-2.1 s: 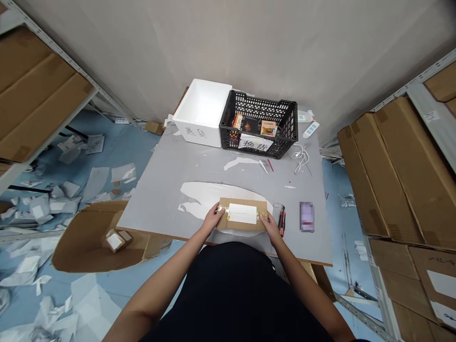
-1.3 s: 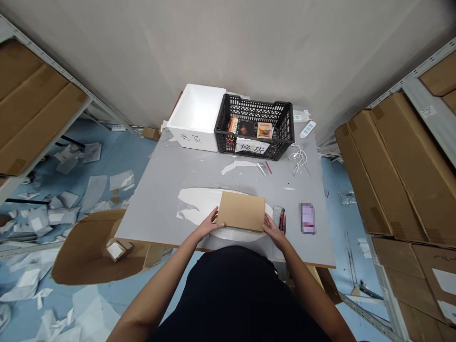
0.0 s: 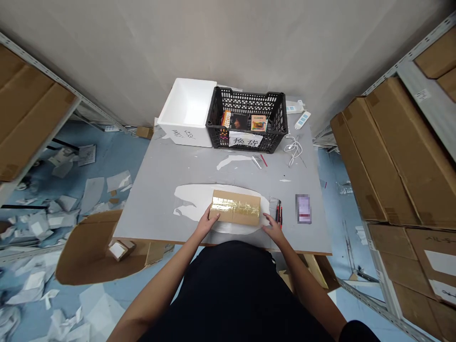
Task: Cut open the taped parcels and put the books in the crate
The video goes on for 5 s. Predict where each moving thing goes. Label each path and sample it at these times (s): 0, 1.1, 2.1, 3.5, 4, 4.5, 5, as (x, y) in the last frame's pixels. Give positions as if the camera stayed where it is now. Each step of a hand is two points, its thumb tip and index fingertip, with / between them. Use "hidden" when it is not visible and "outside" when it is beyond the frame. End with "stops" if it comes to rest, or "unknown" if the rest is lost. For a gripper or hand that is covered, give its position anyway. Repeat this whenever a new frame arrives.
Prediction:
red and black utility knife: (279, 213) hidden (224, 205) (268, 213) (282, 218) (272, 218) (270, 220)
left hand: (219, 214)/(214, 203) (215, 214)/(212, 207) (215, 214)/(212, 206) (216, 213)/(212, 203) (219, 214)/(214, 201) (236, 223)/(242, 202) (240, 215)/(243, 200)

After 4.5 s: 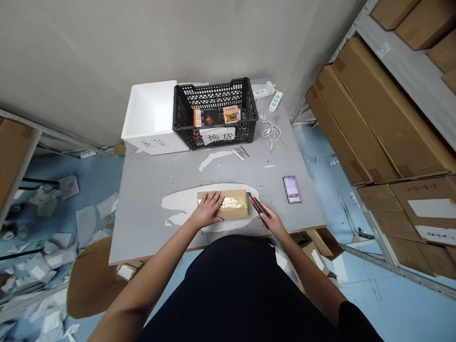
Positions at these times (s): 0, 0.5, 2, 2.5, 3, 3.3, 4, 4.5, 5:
small taped cardboard box: (223, 204) (223, 203) hidden (223, 204) (223, 205) (221, 207) (213, 205) (214, 207) (219, 205)
red and black utility knife: (259, 207) (257, 210) (258, 216) (258, 223) (270, 227) (252, 188) (239, 199) (227, 177) (251, 207)
left hand: (224, 221)/(225, 198) (227, 212)/(227, 197) unknown
right hand: (261, 214)/(260, 203) (260, 217)/(259, 206) (261, 222)/(259, 210) (261, 230)/(259, 217) (271, 233)/(273, 220) (253, 192)/(252, 187) (240, 203)/(240, 199) (227, 179)/(228, 177) (250, 212)/(252, 205)

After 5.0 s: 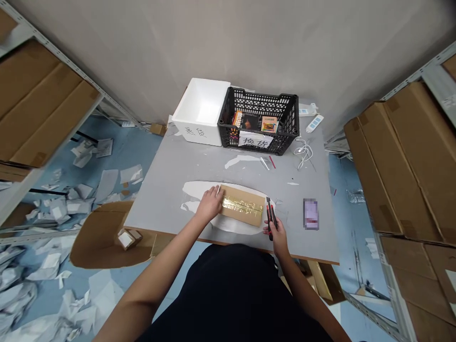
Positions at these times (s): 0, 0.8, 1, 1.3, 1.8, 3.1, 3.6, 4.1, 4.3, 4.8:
red and black utility knife: (271, 218) (277, 226) (277, 225) (276, 231) (274, 233) hidden (287, 212) (275, 217) stops
left hand: (221, 201)/(225, 189) (238, 222)/(239, 203) stops
right hand: (271, 222)/(271, 215) (275, 231)/(275, 220) (275, 232)/(275, 221) (273, 236)/(275, 224) (271, 239)/(273, 227) unknown

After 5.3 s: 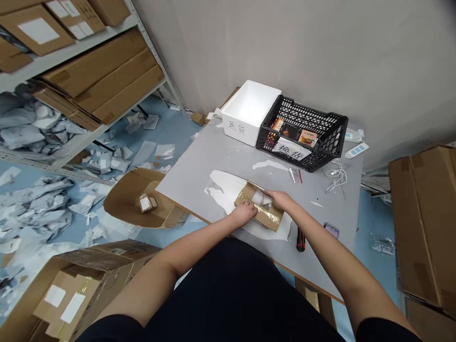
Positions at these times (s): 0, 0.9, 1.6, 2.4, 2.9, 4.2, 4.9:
small taped cardboard box: (259, 207) (268, 204) (272, 200) (267, 199) (267, 199) (266, 209) (267, 199)
white foam wrapping sheet: (261, 199) (261, 199) (261, 199) (261, 199) (261, 201) (258, 209) (255, 202)
left hand: (252, 213)/(255, 212) (251, 219)/(254, 219) (256, 211)/(257, 210) (243, 197)/(244, 192) (254, 201)/(253, 190) (245, 194)/(242, 188) (244, 188)/(245, 187)
right hand: (270, 201)/(263, 192) (273, 193)/(271, 190) (266, 206)/(262, 205) (277, 213)/(276, 212) (269, 208)/(274, 202) (276, 215)/(271, 211) (267, 205)/(263, 204)

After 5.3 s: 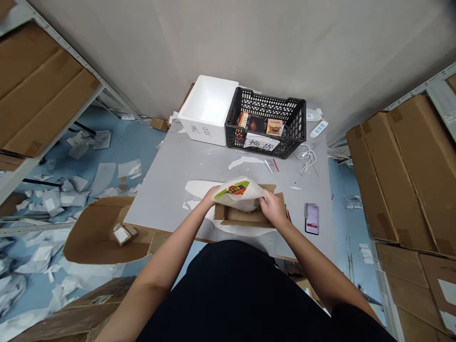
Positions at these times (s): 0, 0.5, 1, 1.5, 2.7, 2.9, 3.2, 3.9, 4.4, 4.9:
yellow-green children's book: (237, 192) hidden hidden hidden hidden hidden hidden hidden (371, 311) hidden
white foam wrapping sheet: (241, 195) (261, 197) (283, 210) (282, 228) (274, 229) (275, 227) (292, 231) (376, 233) (334, 237) (311, 242)
left hand: (228, 194)/(227, 191) (229, 184)/(232, 178) (267, 227)/(259, 200) (263, 232)/(262, 214) unknown
right hand: (261, 198)/(255, 193) (272, 199)/(272, 191) (270, 221)/(269, 203) (267, 231)/(259, 215) (267, 231)/(260, 220) (273, 234)/(266, 223) (286, 232)/(283, 217) (384, 239)/(384, 227) (330, 232)/(325, 222) (292, 248)/(290, 231)

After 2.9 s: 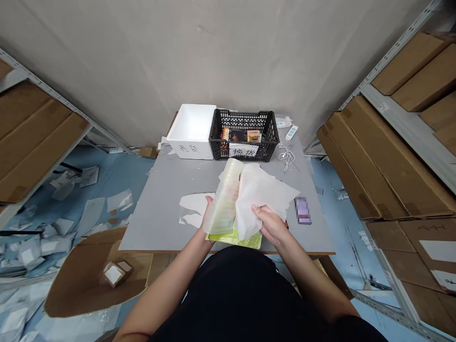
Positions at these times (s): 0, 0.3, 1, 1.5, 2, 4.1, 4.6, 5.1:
yellow-green children's book: (232, 209) (240, 212) (244, 213) (249, 218) (255, 207) (270, 221) (262, 212) (239, 204)
white foam wrapping sheet: (251, 199) (262, 197) (314, 183) (302, 204) (286, 212) (401, 335) (317, 265) (317, 265)
left hand: (218, 197)/(239, 196) (225, 218)/(236, 213) (234, 226)/(241, 216) (239, 234)/(243, 220) (245, 222)/(245, 205) (257, 228)/(255, 219) (243, 209)/(242, 201) (233, 204)/(243, 204)
right hand: (254, 209)/(250, 206) (263, 205)/(261, 197) (326, 189)/(326, 182) (302, 203)/(299, 199) (275, 223)/(274, 212) (313, 252)/(313, 246) (280, 210)/(267, 206) (257, 202)/(259, 190)

